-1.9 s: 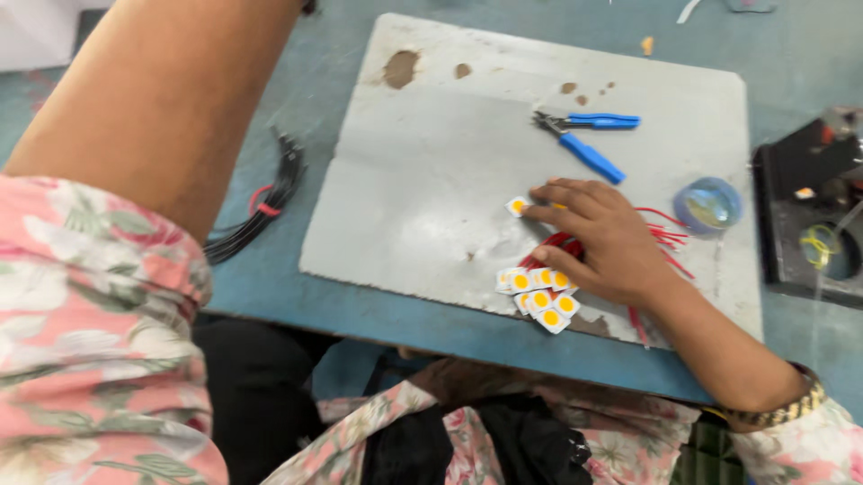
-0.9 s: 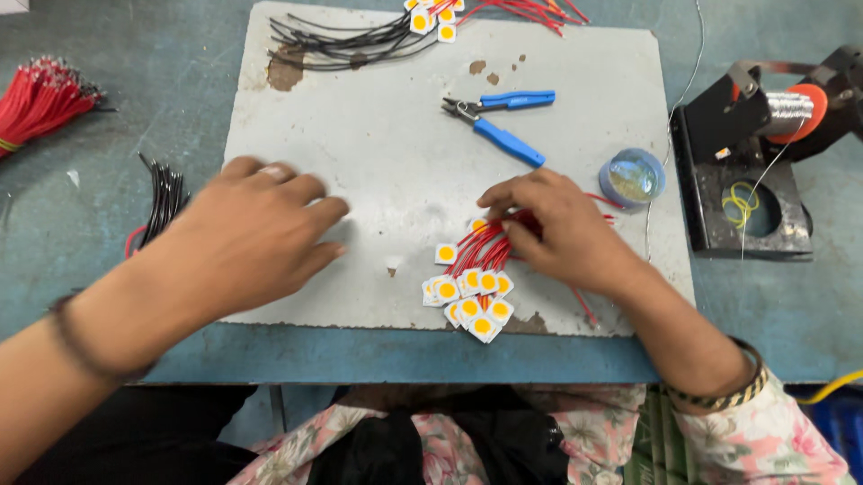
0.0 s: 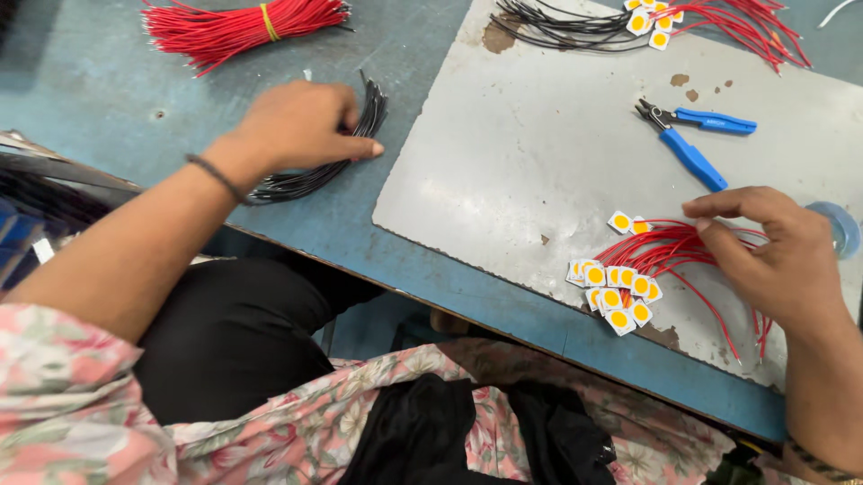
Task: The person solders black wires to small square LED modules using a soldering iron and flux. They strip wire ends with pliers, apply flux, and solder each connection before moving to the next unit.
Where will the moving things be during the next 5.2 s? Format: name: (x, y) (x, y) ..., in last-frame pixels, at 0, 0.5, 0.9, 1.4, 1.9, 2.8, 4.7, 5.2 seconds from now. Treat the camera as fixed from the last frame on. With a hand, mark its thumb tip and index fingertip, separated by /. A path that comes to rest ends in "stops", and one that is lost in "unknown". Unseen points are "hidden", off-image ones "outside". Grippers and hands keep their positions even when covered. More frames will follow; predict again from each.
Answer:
black wire bundle with red rubber band: (337, 159) (492, 185) (522, 232) (528, 239) (519, 241) (505, 243) hidden (332, 171)
loose bunch of black wires: hidden hidden hidden hidden hidden (540, 244) outside (619, 205)
left hand: (374, 153)/(339, 127) (504, 188)/(486, 185) (520, 244)/(521, 220) (511, 253)/(497, 260) (501, 257)/(489, 259) (501, 257)/(503, 244) unknown
right hand: (713, 225)/(704, 211) (551, 330)/(542, 278) (534, 253)/(502, 233) (531, 242)/(504, 218) (524, 249)/(498, 232) (533, 249)/(505, 237) outside (754, 245)/(745, 217)

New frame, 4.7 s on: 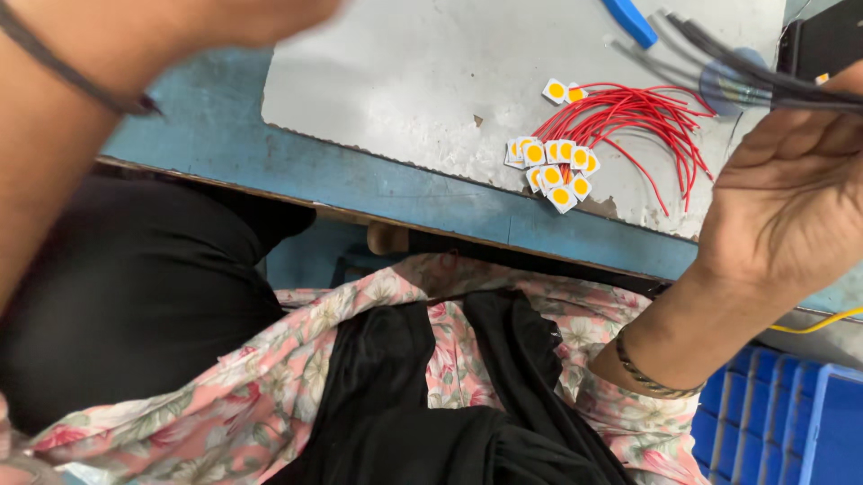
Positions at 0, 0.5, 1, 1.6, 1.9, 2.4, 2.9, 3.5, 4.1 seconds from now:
loose bunch of black wires: (789, 86) (568, 31) (692, 44) (652, 62) (645, 70) (627, 62) (620, 64) (497, 105) (457, 100)
right hand: outside/(857, 97) (706, 64)/(696, 34) (732, 41)/(727, 4) (709, 46)/outside (707, 48)/outside (662, 59)/(684, 5) (664, 58)/(686, 4) (539, 98)/(557, 48) (501, 103)/(512, 48)

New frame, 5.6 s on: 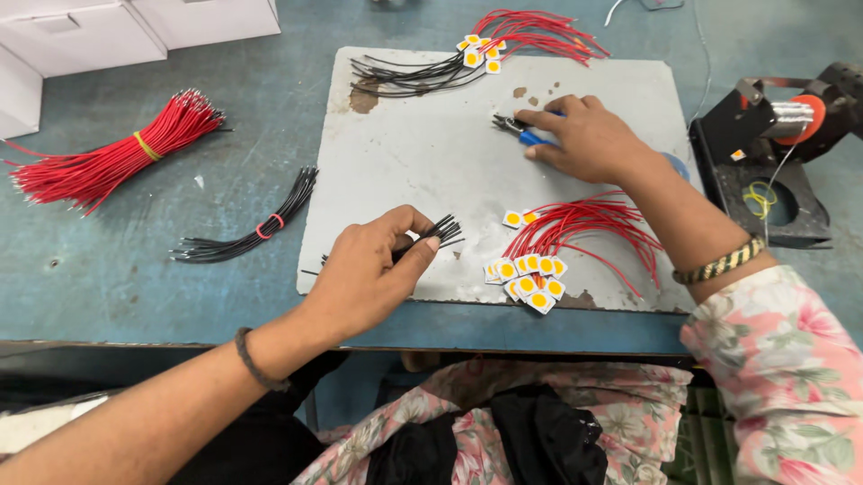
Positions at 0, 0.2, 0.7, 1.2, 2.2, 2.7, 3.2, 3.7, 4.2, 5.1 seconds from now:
blue-handled cutting pliers: (531, 133) (536, 121) (549, 331) (504, 361) stops
loose bunch of black wires: (402, 247) (406, 253) (416, 276) (425, 309) (427, 306) (428, 304) (426, 302) (425, 303) (424, 311) (426, 316)
left hand: (433, 245)/(427, 241) (440, 253)/(431, 252) (447, 280)/(440, 274) (460, 320)/(469, 319) (461, 318)/(473, 320) (459, 319)/(472, 327) (457, 316)/(471, 322) (456, 319)/(470, 326) (457, 326)/(472, 331) (457, 332)/(475, 336)
right hand: (520, 153)/(510, 106) (534, 132)/(521, 91) (581, 328)/(526, 303) (519, 368)/(478, 351) (507, 371)/(475, 351) (510, 372)/(475, 358) (506, 367)/(472, 355) (504, 367)/(472, 362) (515, 370)/(478, 351) (506, 372)/(477, 356)

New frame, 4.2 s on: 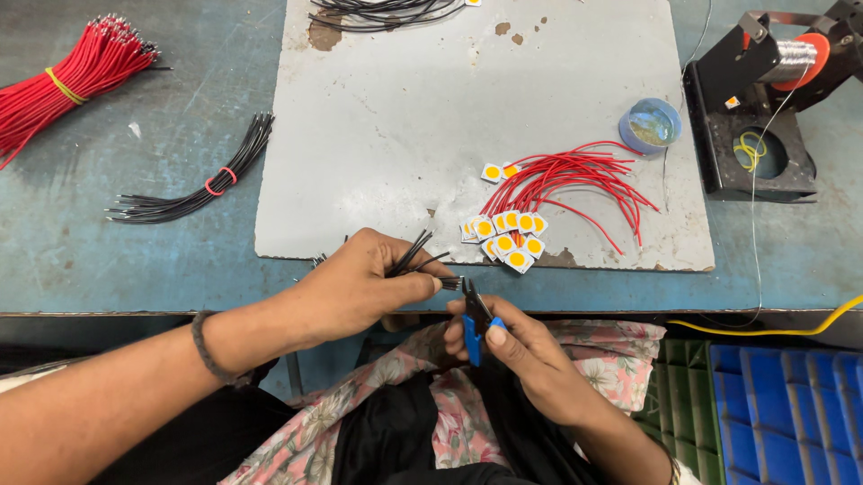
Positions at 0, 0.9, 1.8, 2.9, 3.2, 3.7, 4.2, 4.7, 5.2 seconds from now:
loose bunch of black wires: (396, 269) (399, 274) (395, 270) (398, 277) (398, 277) (399, 277) (405, 282) stops
left hand: (432, 285)/(448, 290) (432, 291)/(451, 295) (440, 269)/(434, 264) (438, 284)/(452, 288) (435, 285)/(455, 288) (435, 286)/(455, 287) (441, 285)/(448, 275) (440, 290)/(451, 271) (441, 292)/(454, 279)

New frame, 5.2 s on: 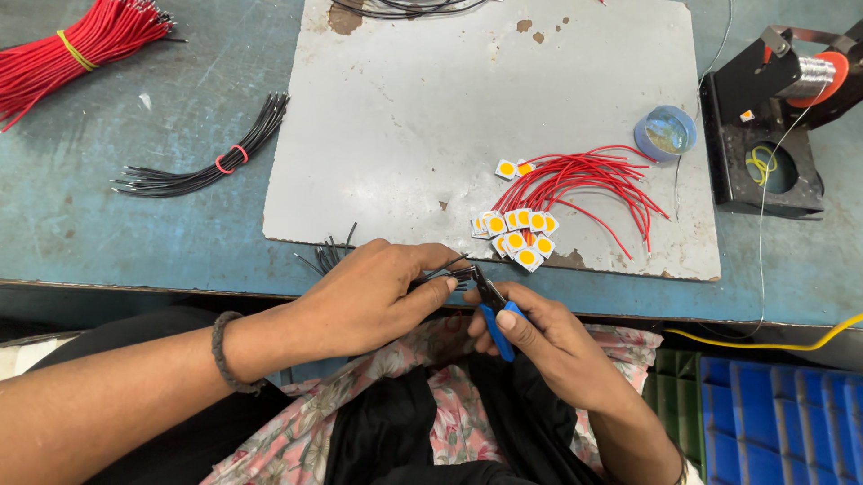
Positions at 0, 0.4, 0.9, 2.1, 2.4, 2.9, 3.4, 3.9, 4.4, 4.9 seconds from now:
blue-handled cutting pliers: (495, 311) (494, 314) (499, 317) (549, 355) (537, 358) (485, 328) stops
loose bunch of black wires: (414, 280) (414, 280) (419, 279) (396, 258) (398, 277) (405, 279) stops
left hand: (450, 285)/(462, 274) (448, 286)/(460, 275) (453, 280)/(468, 265) (469, 259)/(463, 243) (467, 284)/(459, 272) (450, 288)/(458, 277) (449, 291)/(459, 283) stops
right hand: (500, 315)/(472, 302) (499, 317)/(471, 305) (506, 319)/(478, 311) (585, 350)/(545, 324) (563, 360)/(526, 331) (500, 329)/(468, 312) (496, 326)/(468, 310) stops

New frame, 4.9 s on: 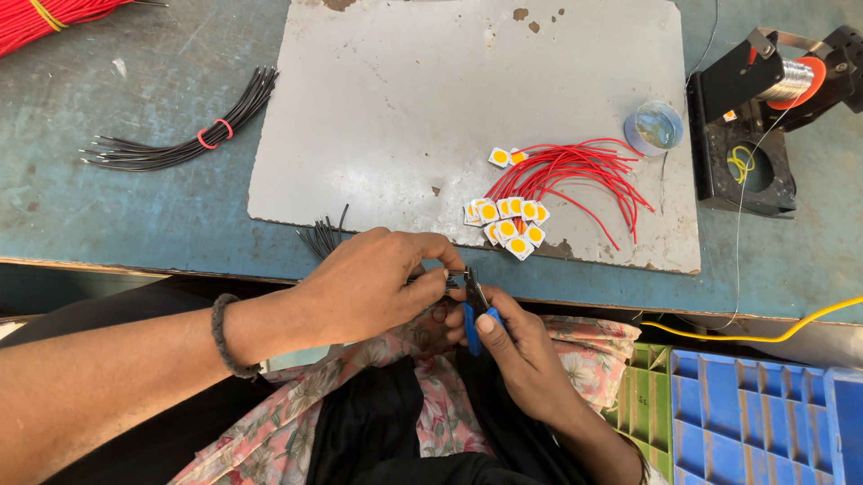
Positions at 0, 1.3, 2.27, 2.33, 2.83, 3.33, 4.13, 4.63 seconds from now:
blue-handled cutting pliers: (476, 310) (443, 402) (526, 50) (531, 28) (518, 71) stops
loose bunch of black wires: (398, 268) (253, 212) (355, 153) (358, 153) (389, 189) (508, 202) (501, 185) (500, 184)
left hand: (441, 279)/(450, 272) (385, 291)/(359, 301) (418, 150)/(387, 158) (415, 147)/(389, 158) (437, 195)/(428, 193) (537, 216)/(532, 208) (536, 191)/(525, 192) (541, 199)/(532, 194)
right hand: (481, 318)/(456, 297) (444, 386)/(415, 349) unknown

